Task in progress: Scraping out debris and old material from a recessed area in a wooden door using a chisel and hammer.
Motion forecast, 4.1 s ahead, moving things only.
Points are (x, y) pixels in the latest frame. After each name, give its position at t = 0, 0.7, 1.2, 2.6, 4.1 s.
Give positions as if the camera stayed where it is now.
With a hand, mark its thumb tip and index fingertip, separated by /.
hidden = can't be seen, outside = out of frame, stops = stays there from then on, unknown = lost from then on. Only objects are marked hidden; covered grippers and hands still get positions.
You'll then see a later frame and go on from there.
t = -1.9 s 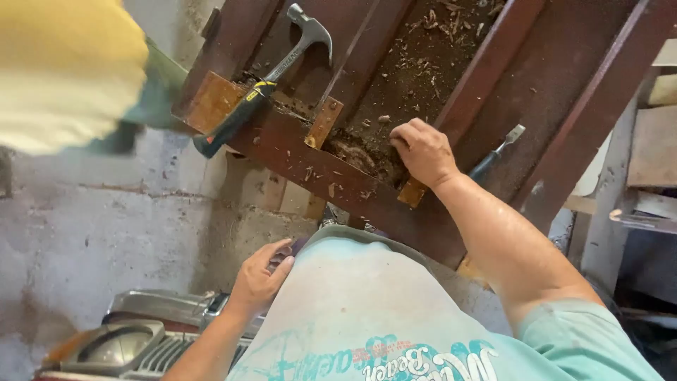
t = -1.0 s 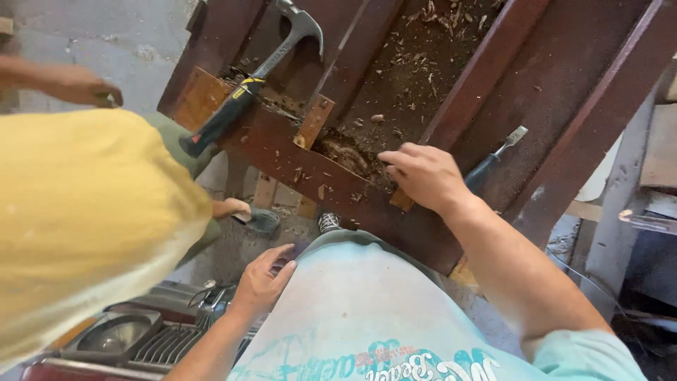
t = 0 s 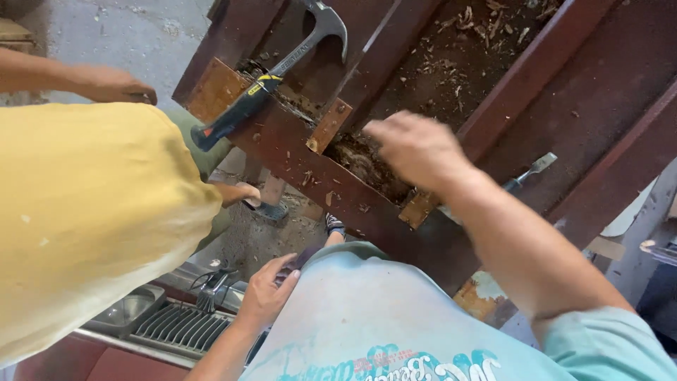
black-handled chisel: (515, 184) (515, 184) (515, 184) (405, 192) (380, 166)
left hand: (296, 273)/(296, 256) (294, 273)/(293, 257) (297, 271)/(298, 253) (376, 213)/(382, 193) (374, 208)/(380, 185)
right hand: (387, 148)/(367, 124) (360, 166)/(357, 170) (503, 138)/(507, 113) (412, 225)/(405, 190) (406, 202)/(387, 172)

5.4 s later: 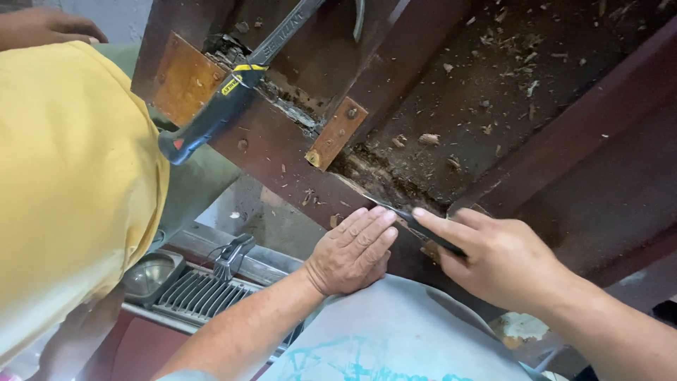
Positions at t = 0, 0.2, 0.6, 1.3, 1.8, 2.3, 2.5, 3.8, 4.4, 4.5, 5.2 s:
black-handled chisel: (407, 218) (412, 219) (420, 224) (447, 244) (420, 237) (406, 220) (401, 214) (393, 209) (386, 206) (391, 209) (398, 217)
left hand: (385, 253)/(395, 233) (389, 257)/(398, 237) (400, 265)/(414, 243) (410, 273)/(409, 239) (393, 229)/(402, 240) (393, 256)/(400, 233) (391, 249)/(397, 231) (388, 245)/(393, 225) (387, 244)/(388, 222) (387, 244)/(389, 223) (387, 250)/(396, 225)
right hand: (435, 249)/(419, 214) (442, 249)/(418, 211) (453, 254)/(422, 214) (477, 274)/(447, 242) (445, 275)/(435, 232) (426, 248)/(419, 213) (422, 239)/(414, 210) (415, 235)/(404, 205) (410, 233)/(397, 201) (413, 238)/(400, 206) (426, 247)/(405, 212)

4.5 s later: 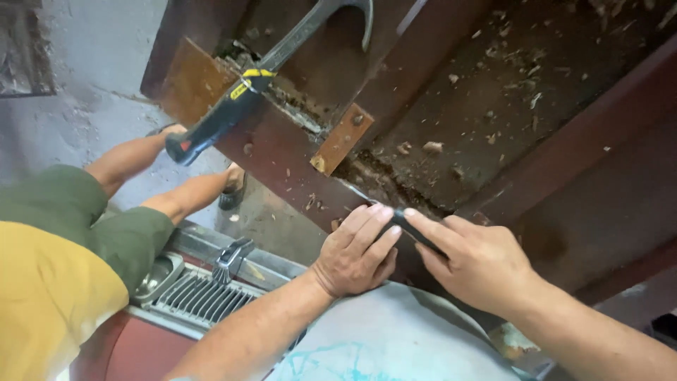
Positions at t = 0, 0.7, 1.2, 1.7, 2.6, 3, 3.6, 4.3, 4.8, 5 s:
black-handled chisel: (399, 217) (405, 225) (397, 220) (397, 215) (413, 230) (404, 225) (419, 240) (414, 231) (420, 241) (404, 225)
left hand: (394, 252)/(398, 231) (394, 258)/(405, 233) (398, 256)/(404, 231) (398, 253)/(404, 224) (393, 265)/(407, 236) (396, 260)/(406, 235) (394, 266)/(410, 244) (398, 267)/(414, 247) (398, 266)/(415, 246) (399, 264)/(411, 242)
right hand: (420, 247)/(408, 215) (433, 256)/(413, 220) (420, 250)/(402, 214) (421, 247)/(402, 211) (432, 261)/(424, 229) (428, 255)/(416, 222) (440, 270)/(430, 238) (437, 260)/(418, 225) (444, 272)/(426, 234) (428, 253)/(409, 219)

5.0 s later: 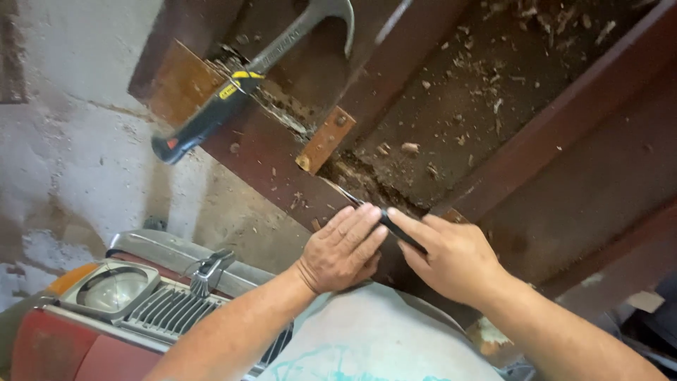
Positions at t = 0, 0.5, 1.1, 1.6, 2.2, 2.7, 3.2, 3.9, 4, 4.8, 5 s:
black-handled chisel: (385, 217) (404, 235) (403, 236) (409, 241) (420, 245) (406, 240) (416, 247) (425, 231) (437, 233) (320, 200) (320, 186)
left hand: (381, 253)/(391, 229) (374, 259)/(391, 238) (377, 260)/(393, 240) (376, 262)/(392, 244) (376, 263)/(393, 245) (378, 267)/(395, 246) (374, 261)/(390, 247) (374, 259)/(384, 250) (375, 268)/(381, 255) (302, 217)/(328, 188) (298, 195)/(321, 174)
right hand: (407, 242)/(389, 210) (426, 263)/(415, 231) (426, 263)/(416, 233) (428, 269)/(420, 239) (440, 274)/(429, 244) (426, 269)/(418, 238) (434, 279)/(427, 245) (439, 270)/(443, 230) (452, 272)/(457, 231) (425, 279)/(448, 257) (418, 270)/(442, 250)

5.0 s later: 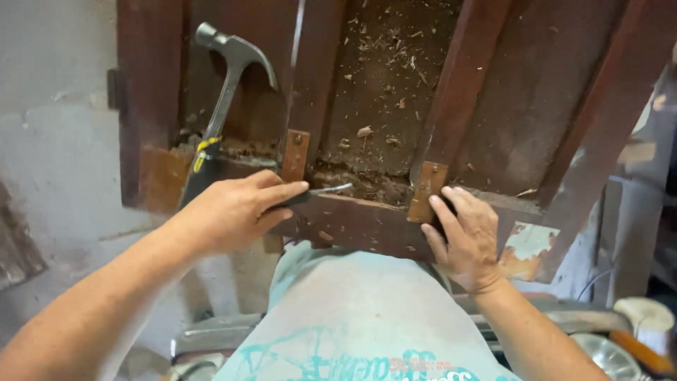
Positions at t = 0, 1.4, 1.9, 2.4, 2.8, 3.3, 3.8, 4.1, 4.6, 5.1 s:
black-handled chisel: (304, 196) (339, 178) (350, 180) (339, 175) (334, 178) (354, 182) (347, 182) (345, 180) (338, 178) (334, 179)
left hand: (290, 211)/(301, 186) (318, 184)/(326, 180) (332, 181)/(340, 178) (318, 180)/(327, 178) (311, 184)/(320, 181) (338, 184)/(343, 182) (325, 186)/(332, 182) (323, 183)/(330, 179) (317, 183)/(326, 176) (310, 183)/(322, 178)
right hand: (423, 224)/(432, 197) (414, 212)/(433, 182) stops

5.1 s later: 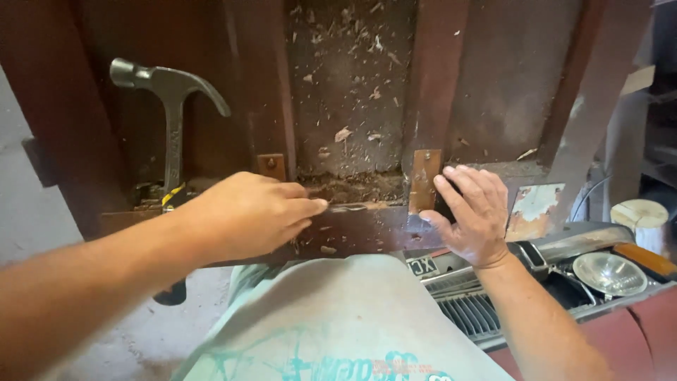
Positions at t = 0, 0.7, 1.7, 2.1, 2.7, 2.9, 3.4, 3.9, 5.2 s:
black-handled chisel: (329, 208) (330, 209) (348, 214) (352, 210) (348, 209) (323, 211) (334, 209) (336, 206) (345, 207)
left hand: (304, 222)/(315, 210) (304, 225)/(318, 213) (325, 224)/(334, 218) (331, 217)/(341, 209) (325, 219)/(334, 210) (297, 224)/(307, 215) (311, 219)/(320, 211) (311, 218)/(320, 211) (323, 219)/(330, 208)

